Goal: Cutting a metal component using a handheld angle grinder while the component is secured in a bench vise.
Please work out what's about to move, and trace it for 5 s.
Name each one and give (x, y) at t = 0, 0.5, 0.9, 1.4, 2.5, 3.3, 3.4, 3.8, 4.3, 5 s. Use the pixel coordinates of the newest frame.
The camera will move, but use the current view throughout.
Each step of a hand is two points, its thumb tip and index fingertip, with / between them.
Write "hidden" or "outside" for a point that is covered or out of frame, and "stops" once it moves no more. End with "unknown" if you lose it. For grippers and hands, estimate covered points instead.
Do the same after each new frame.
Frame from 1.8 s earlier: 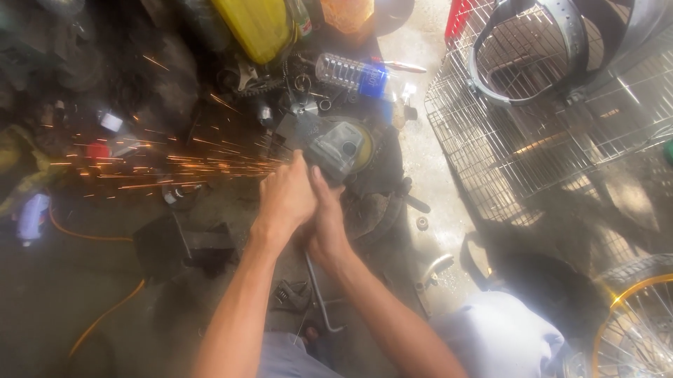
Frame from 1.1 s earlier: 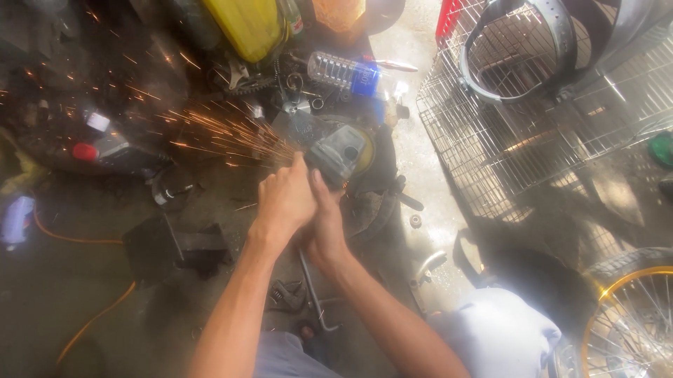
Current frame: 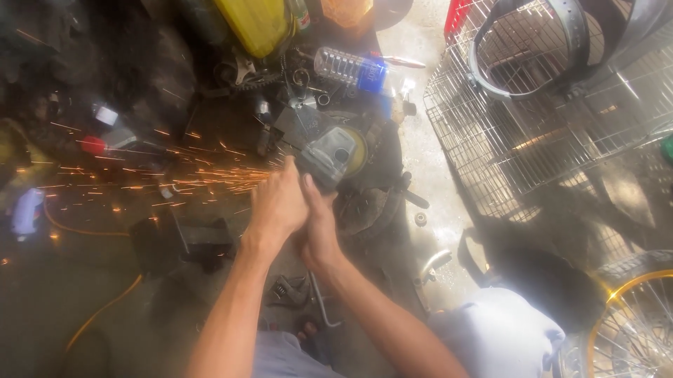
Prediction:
angle grinder: (324, 165) (320, 168) (326, 154) (337, 156) (330, 159) (322, 168) (322, 158) (337, 162) (335, 153) (336, 167)
left hand: (303, 183)/(292, 164) (298, 186)/(290, 167) (308, 169)/(298, 153) (318, 170)/(306, 155) (312, 172)/(299, 161) (302, 182)/(291, 164) (303, 175)/(291, 160) (314, 178)/(304, 160) (318, 168)/(305, 152) (312, 179)/(301, 160)

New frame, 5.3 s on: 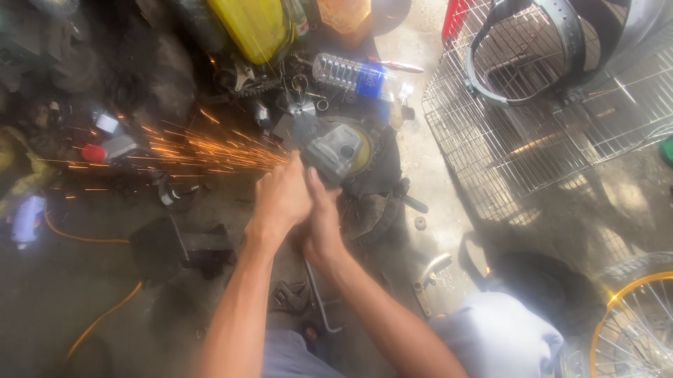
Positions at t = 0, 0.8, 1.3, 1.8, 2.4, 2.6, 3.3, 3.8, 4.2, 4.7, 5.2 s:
angle grinder: (328, 160) (322, 168) (328, 170) (331, 172) (321, 161) (326, 158) (320, 161) (327, 173) (336, 162) (214, 207) (235, 267)
left hand: (313, 171)/(299, 160) (305, 180)/(291, 171) (307, 185)/(297, 171) (312, 184)/(296, 170) (302, 175)/(291, 161) (307, 170)/(295, 159) (308, 174)/(294, 162) (308, 185)/(294, 171) (315, 177)/(303, 160) (240, 223)/(208, 197) (227, 259)/(248, 251)

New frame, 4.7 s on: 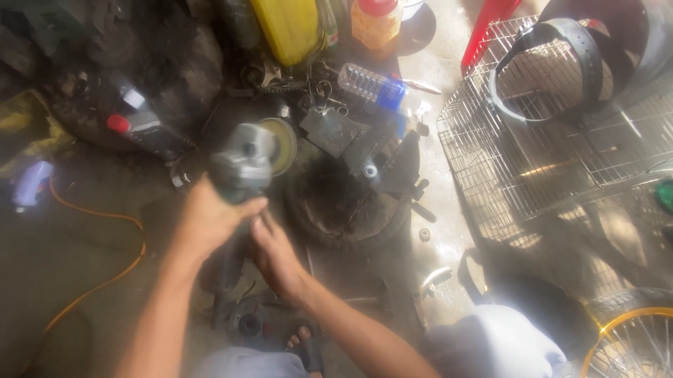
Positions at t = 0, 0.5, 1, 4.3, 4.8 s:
angle grinder: (240, 184) (242, 251) (259, 254) hidden hidden
left hand: (264, 202)/(234, 174) (236, 241)/(256, 239) (262, 269)/(262, 263) unknown
right hand: (242, 222)/(254, 208) (240, 300)/(236, 298) (242, 307)/(247, 296) unknown

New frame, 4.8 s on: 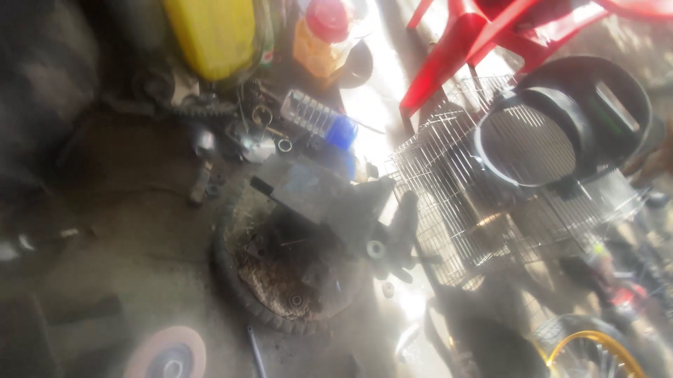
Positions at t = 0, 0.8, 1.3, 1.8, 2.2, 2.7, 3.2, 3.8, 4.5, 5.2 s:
angle grinder: hidden outside (320, 280) (385, 261) (385, 248) (382, 252) (378, 264) (370, 256) (384, 244) (376, 252)

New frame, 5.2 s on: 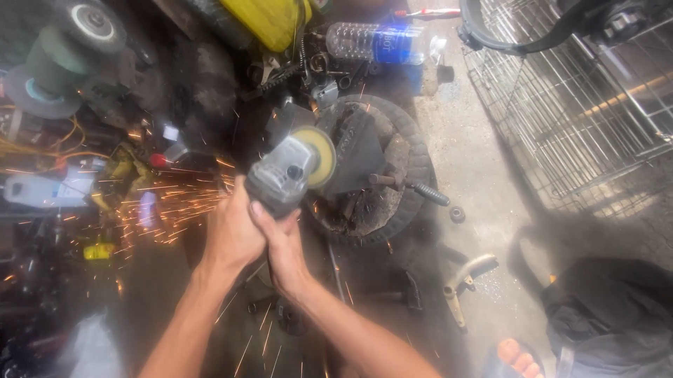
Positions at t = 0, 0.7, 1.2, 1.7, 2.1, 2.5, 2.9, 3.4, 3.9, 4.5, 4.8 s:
angle grinder: (281, 181) (284, 178) (281, 174) (277, 173) (281, 165) (278, 177) (275, 172) (268, 178) (268, 178) (279, 171) (284, 171)
left hand: (269, 210)/(260, 190) (266, 202)/(260, 182) (269, 200)/(263, 185) (259, 203)/(256, 185) (263, 196)/(259, 179) (255, 205)/(252, 187) (258, 205)/(254, 188) (255, 210)/(251, 190) (251, 211)/(250, 193) (257, 201)/(253, 174) (262, 196)/(259, 171)
right hand: (246, 195)/(265, 178) (249, 186)/(270, 168) (245, 180)/(271, 166) (244, 183)/(267, 168) (248, 174)/(271, 162) (235, 186)/(263, 173) (231, 182)/(265, 171) (221, 190)/(256, 176) (226, 193)/(255, 176) (227, 177)/(272, 170) (239, 186)/(265, 176)

